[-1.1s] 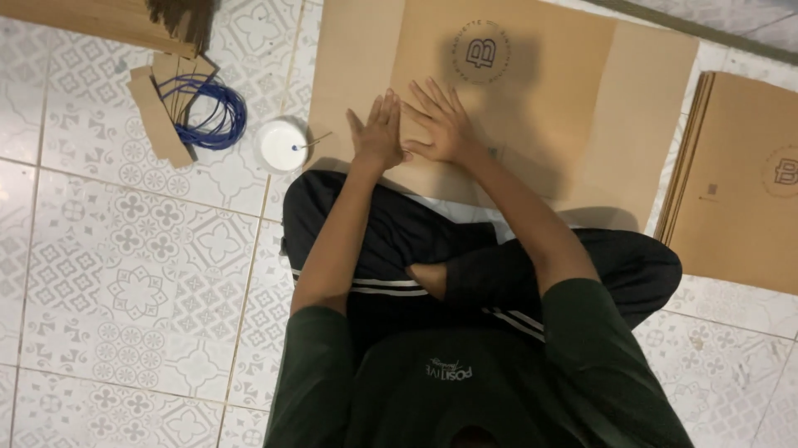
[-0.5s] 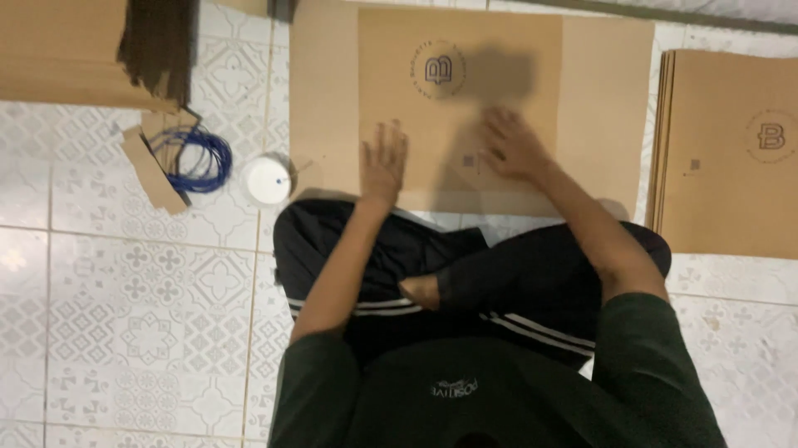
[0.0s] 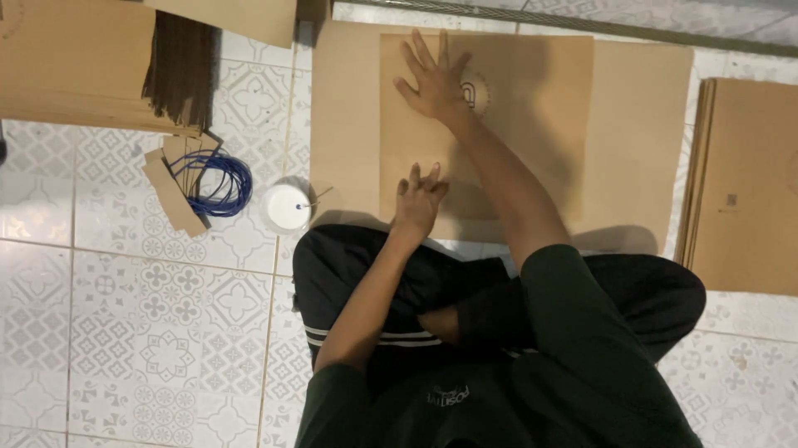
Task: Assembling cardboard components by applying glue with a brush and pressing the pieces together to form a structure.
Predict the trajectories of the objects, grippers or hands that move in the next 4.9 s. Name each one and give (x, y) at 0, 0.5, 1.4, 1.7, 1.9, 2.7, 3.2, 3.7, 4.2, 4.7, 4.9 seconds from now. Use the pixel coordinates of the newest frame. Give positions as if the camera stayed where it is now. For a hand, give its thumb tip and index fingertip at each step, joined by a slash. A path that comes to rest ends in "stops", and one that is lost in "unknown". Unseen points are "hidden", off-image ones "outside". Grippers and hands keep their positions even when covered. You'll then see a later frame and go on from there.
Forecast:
brown paper bag with round logo: (484, 127) (484, 127) (484, 127) (496, 135) (496, 136) (541, 153) outside (758, 220) (772, 232) stops
left hand: (433, 196)/(447, 181) (440, 229)/(444, 178) (455, 223)/(419, 147) (455, 200)/(410, 137) (426, 167)/(390, 134) (436, 167)/(394, 143) (464, 199)/(447, 163) (468, 200)/(445, 164) (465, 201)/(447, 168) (531, 244)/(543, 227) (535, 261)/(561, 239)
right hand: (394, 78)/(403, 42) (451, 68)/(466, 31) (557, 172)/(582, 144) (564, 167)/(583, 173) (567, 174)/(584, 177) (608, 171)/(628, 184) outside (721, 277)/(730, 283) (738, 282)/(749, 291) (712, 276)/(743, 284) (655, 240)/(667, 235)

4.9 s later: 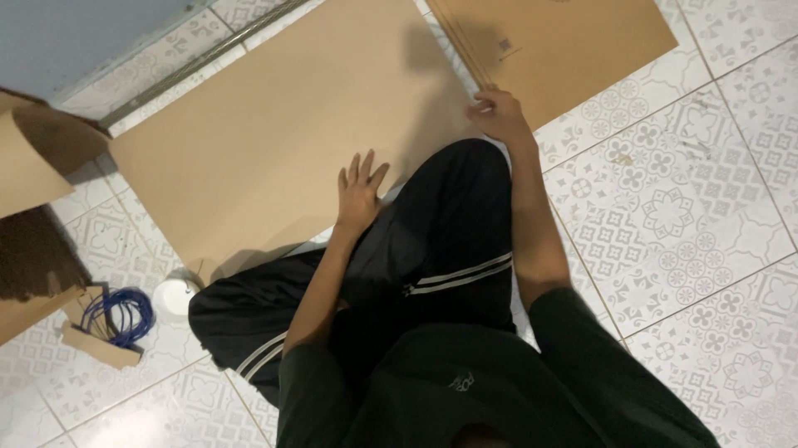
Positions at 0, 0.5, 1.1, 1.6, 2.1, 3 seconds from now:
brown paper bag with round logo: hidden hidden (358, 96) (247, 154) (260, 154) (281, 132)
left hand: (390, 194)/(390, 164) (390, 192)/(382, 175) (290, 165)/(312, 157) (247, 207)/(222, 197) (246, 206)/(220, 189) (360, 181)/(350, 152)
right hand: (464, 109)/(475, 97) (450, 112)/(472, 99) (368, 149)/(369, 150) (262, 195)/(256, 180) (266, 167)/(250, 131) (307, 118)/(297, 91)

